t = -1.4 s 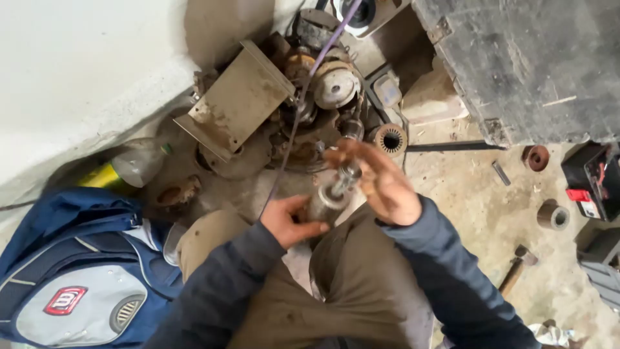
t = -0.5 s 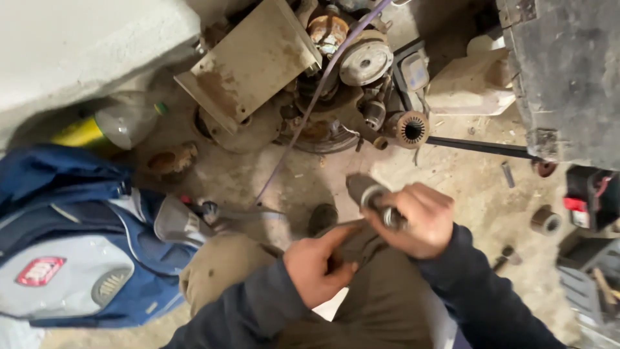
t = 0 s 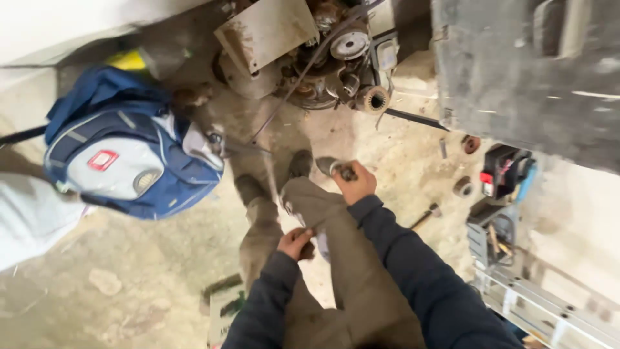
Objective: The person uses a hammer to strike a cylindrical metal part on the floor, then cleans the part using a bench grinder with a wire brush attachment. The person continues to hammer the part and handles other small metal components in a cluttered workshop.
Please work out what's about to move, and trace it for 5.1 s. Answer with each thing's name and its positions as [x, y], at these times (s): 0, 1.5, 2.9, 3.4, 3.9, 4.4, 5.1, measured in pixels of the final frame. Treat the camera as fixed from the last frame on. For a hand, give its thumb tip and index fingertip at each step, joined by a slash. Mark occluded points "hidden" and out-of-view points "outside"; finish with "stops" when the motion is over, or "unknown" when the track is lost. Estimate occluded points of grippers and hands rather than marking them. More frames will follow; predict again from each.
metal motor rotor with shaft: [336, 169] [491, 283] [538, 283] outside [501, 267] [430, 211] [453, 184]
round reddish-brown metal housing: [470, 144] [470, 144] [470, 144] [470, 144] [470, 144] [470, 144] [459, 130]
left hand: [309, 234]/[311, 229] outside unknown
right hand: [333, 170]/[343, 168] [504, 285]/[505, 284] [580, 301]/[573, 299] outside [543, 274]/[524, 271] [450, 209]/[440, 217] [467, 184]/[468, 191]

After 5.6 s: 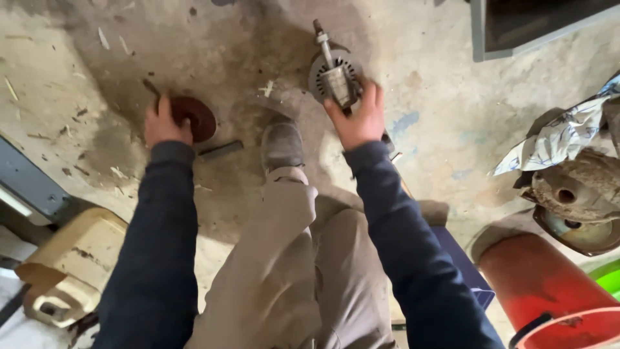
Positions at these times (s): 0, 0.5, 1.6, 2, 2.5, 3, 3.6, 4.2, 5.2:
metal motor rotor with shaft: [338, 85] [344, 79] [332, 148] stops
wooden-handled lump hammer: [389, 147] [386, 157] [389, 149] [389, 147] [386, 147] [385, 154] [389, 160] [367, 190] [371, 186]
short dark metal bar: [221, 150] [221, 150] [221, 150] [215, 141] [245, 143] [354, 171] [348, 155] [341, 163] [350, 156]
left hand: [188, 123]/[168, 92] [334, 89]/[363, 78] [305, 144]/[316, 126] [234, 155]/[232, 133] [248, 149]/[245, 132] [354, 172]/[364, 165] [351, 151]/[369, 137] [350, 153]/[352, 149] [360, 137]/[350, 143]
right hand: [330, 102]/[360, 77] [384, 179]/[404, 166] [383, 182]/[402, 163] [383, 178]/[404, 160] [384, 176]/[403, 159] [384, 179]/[402, 167] [386, 186]/[402, 177] [352, 208]/[353, 205] [352, 206]/[346, 206]

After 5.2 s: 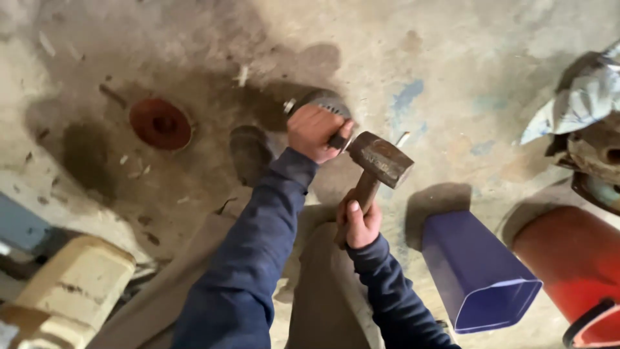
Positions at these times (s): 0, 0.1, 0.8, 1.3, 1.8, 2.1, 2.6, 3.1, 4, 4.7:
wooden-handled lump hammer: [373, 176] [363, 173] [383, 175] [398, 177] [381, 167] [375, 158] [367, 147] [442, 170] [375, 146] [430, 179]
short dark metal bar: [339, 142] [335, 142] [332, 150] [336, 155] [327, 147] [335, 139] [326, 130] [339, 149] [330, 137] [331, 133]
left hand: [349, 117]/[338, 126] [348, 119]/[338, 127] [343, 121]/[329, 133] [350, 127]/[338, 137] [346, 122]/[331, 133] [343, 115]/[336, 126] [335, 108]/[330, 118] [350, 120]/[339, 125] [336, 115]/[329, 112] [338, 119]/[336, 116]
right hand: [353, 202]/[346, 203] [343, 199]/[336, 201] [365, 217]/[355, 218] [375, 209]/[361, 205] [363, 201]/[352, 200] [360, 190]/[348, 193] [371, 187]/[356, 194] [423, 205]/[394, 200] [369, 179]/[354, 178] [403, 213]/[382, 206]

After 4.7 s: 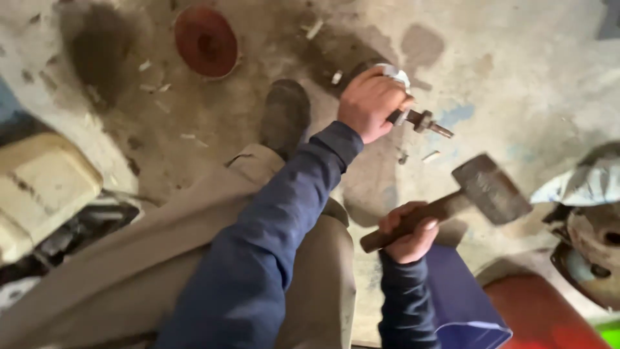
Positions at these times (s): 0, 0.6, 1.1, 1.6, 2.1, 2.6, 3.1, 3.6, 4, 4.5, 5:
metal motor rotor with shaft: [386, 102] [386, 102] [403, 109] [392, 164] [385, 113] [366, 111] [361, 122] [368, 100] [357, 79] [366, 98] [360, 118]
wooden-handled lump hammer: [465, 199] [451, 197] [419, 209] [403, 194] [384, 158] [352, 145] [399, 133] [364, 169] [364, 159] [365, 142] [380, 142]
short dark metal bar: [396, 117] [361, 172] [356, 180] stops
left hand: [402, 108]/[403, 104] [383, 195]/[396, 188] [413, 115]/[441, 92] [384, 177]/[399, 160] [376, 141]/[370, 121] [363, 137]/[351, 124] [344, 160]/[368, 140] [356, 136]/[365, 114] [349, 83]/[341, 56] [352, 112]/[357, 83] [340, 156]/[357, 146]
right hand: [428, 222]/[402, 212] [437, 223]/[409, 217] [405, 230]/[387, 233] [390, 226]/[378, 233] [375, 193]/[370, 203] [350, 181]/[356, 178] [401, 171]/[396, 166] [369, 200]/[372, 190] [364, 185]/[365, 179] [359, 174]/[358, 171] [381, 181]/[375, 176]

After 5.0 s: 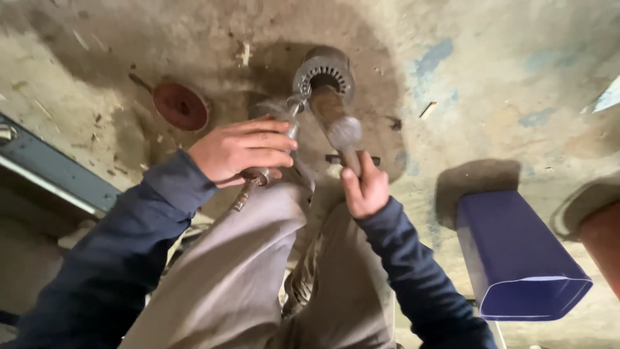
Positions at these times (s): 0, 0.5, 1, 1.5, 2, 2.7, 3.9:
metal motor rotor with shaft: [278, 136] [276, 144] [275, 101] [273, 110] [278, 149] [269, 123] [273, 149]
wooden-handled lump hammer: [340, 129] [346, 143] [342, 147] [354, 138] [370, 137] [364, 149] [321, 122]
left hand: [277, 173]/[288, 160] [270, 174]/[291, 164] [279, 103]/[256, 84] [275, 116]/[255, 97] [276, 181]/[289, 164] [275, 155]/[270, 132] [280, 178]/[283, 160]
right hand: [348, 170]/[350, 162] [347, 173]/[354, 166] [344, 181]/[347, 172] [356, 172]/[362, 166] [367, 180]/[367, 173] [362, 184]/[364, 177] [335, 161]/[344, 156]

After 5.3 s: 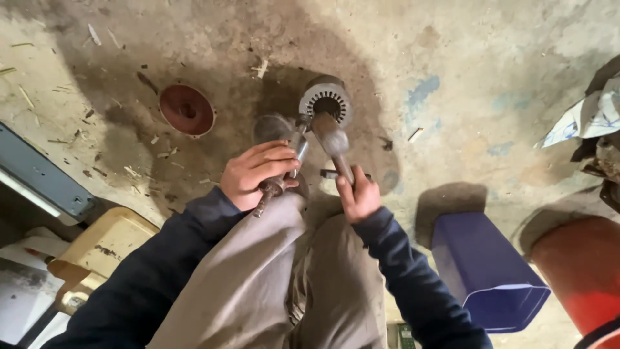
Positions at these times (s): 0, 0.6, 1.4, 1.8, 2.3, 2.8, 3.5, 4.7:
metal motor rotor with shaft: [289, 153] [281, 128] [284, 143] [278, 127] [270, 119] [274, 113] [289, 140] [298, 135]
wooden-handled lump hammer: [334, 143] [319, 154] [338, 174] [332, 145] [324, 145] [304, 191] [343, 144] [348, 173]
left hand: [295, 182]/[296, 164] [282, 146]/[271, 122] [295, 175]/[292, 154] [276, 133]/[262, 114] [269, 123]/[255, 108] [265, 111]/[252, 102] [291, 163]/[282, 136] [293, 157]/[283, 131]
right hand: [339, 179]/[344, 176] [325, 188]/[331, 184] [341, 202]/[344, 190] [329, 178]/[333, 180] [328, 180]/[332, 177] [319, 201]/[328, 186] [343, 184]/[349, 172] [355, 200]/[359, 194]

